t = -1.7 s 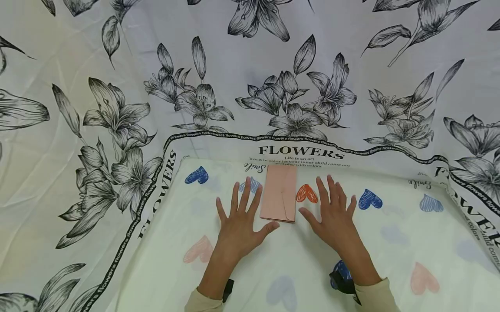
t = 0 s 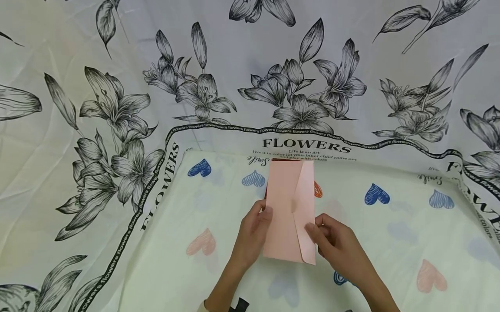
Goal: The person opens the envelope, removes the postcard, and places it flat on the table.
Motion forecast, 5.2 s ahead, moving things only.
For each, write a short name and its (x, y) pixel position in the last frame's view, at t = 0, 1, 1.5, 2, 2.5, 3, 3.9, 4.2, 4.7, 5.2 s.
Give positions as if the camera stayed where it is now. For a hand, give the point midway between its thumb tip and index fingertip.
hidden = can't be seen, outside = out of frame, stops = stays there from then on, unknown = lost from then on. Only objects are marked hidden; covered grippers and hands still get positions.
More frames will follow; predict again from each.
pink envelope: (290, 211) (294, 216) (293, 216) (291, 214) (289, 213) (289, 214) (300, 219) (300, 220) (300, 220) (290, 218)
left hand: (269, 208) (280, 220) (280, 221) (274, 219) (269, 218) (268, 219) (278, 230) (279, 228) (280, 227) (271, 222)
right hand: (304, 232) (302, 223) (307, 225) (320, 227) (334, 228) (330, 229) (313, 229) (310, 233) (313, 233) (328, 227)

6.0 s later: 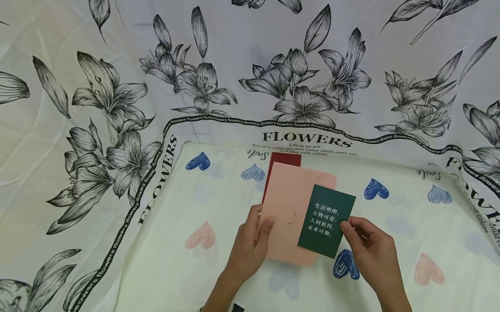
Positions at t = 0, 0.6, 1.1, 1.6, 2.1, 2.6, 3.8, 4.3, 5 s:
pink envelope: (287, 213) (274, 209) (268, 209) (269, 213) (274, 216) (281, 218) (284, 227) (285, 231) (277, 234)
green postcard with four lines of small text: (327, 221) (337, 222) (337, 215) (335, 213) (334, 214) (338, 213) stops
left hand: (268, 216) (253, 211) (247, 211) (247, 213) (251, 214) (257, 216) (267, 219) (269, 221) (261, 220)
right hand: (337, 221) (351, 220) (348, 212) (345, 210) (346, 210) (316, 213) (293, 237) (292, 237) (280, 237)

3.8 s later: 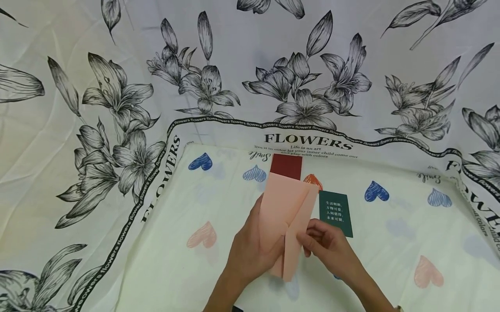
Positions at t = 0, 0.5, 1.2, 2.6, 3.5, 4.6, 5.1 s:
pink envelope: (286, 224) (287, 227) (278, 229) (218, 239) stops
dark red envelope: (286, 166) (286, 166) (286, 166) (286, 166) (286, 186) (312, 208) (329, 235)
left hand: (269, 218) (270, 220) (263, 219) (203, 228) (225, 226) (255, 216) (282, 223)
right hand: (294, 236) (293, 236) (281, 236) (296, 212) (294, 197) (305, 220) (310, 249)

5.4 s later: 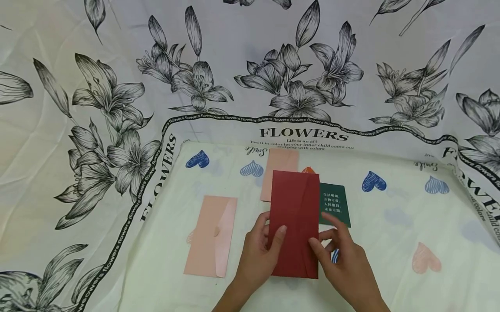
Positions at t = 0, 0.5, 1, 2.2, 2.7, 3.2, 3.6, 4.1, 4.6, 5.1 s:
left hand: (281, 223) (286, 228) (283, 225) (282, 228) (281, 226) (281, 226) (280, 226) (275, 224) (272, 222) (269, 222)
right hand: (309, 230) (305, 229) (318, 229) (315, 228) (310, 231) (310, 233) (311, 234) (317, 233) (324, 232) (332, 229)

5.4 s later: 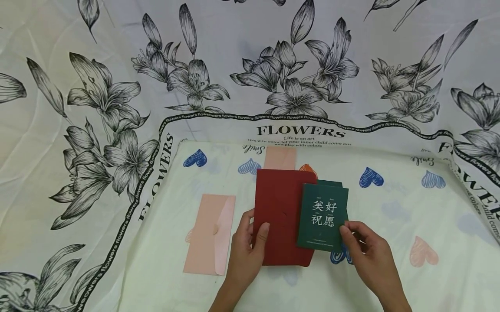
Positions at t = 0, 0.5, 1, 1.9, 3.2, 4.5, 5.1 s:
dark red envelope: (280, 218) (279, 216) (277, 217) (279, 221) (292, 227) stops
green postcard with four large characters: (323, 218) (350, 214) (370, 207) (371, 206) (367, 207) stops
left hand: (262, 218) (259, 218) (258, 217) (259, 218) (271, 223) (280, 228) (279, 229)
right hand: (336, 226) (365, 223) (387, 214) (388, 210) (322, 231) (304, 243) (299, 236)

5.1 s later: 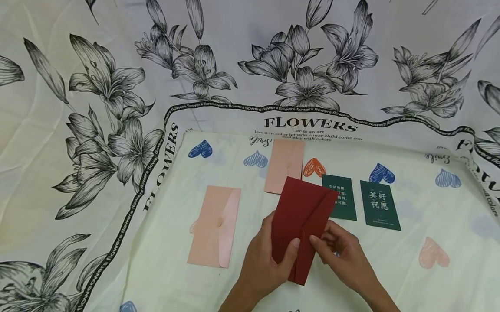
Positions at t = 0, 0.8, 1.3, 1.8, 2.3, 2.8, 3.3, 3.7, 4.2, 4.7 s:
dark red envelope: (301, 228) (226, 216) (214, 222) (211, 227) stops
pink envelope: (284, 165) (284, 165) (284, 165) (284, 165) (279, 173) (281, 172) (285, 173) (286, 174) (294, 183) (280, 231)
left hand: (286, 227) (215, 211) (200, 213) (216, 215) (261, 227) (270, 229) (270, 231) (273, 233) (268, 227) (270, 221)
right hand: (306, 234) (307, 229) (311, 229) (308, 205) (295, 185) (295, 185) (296, 185) (298, 182) (308, 191) (305, 235)

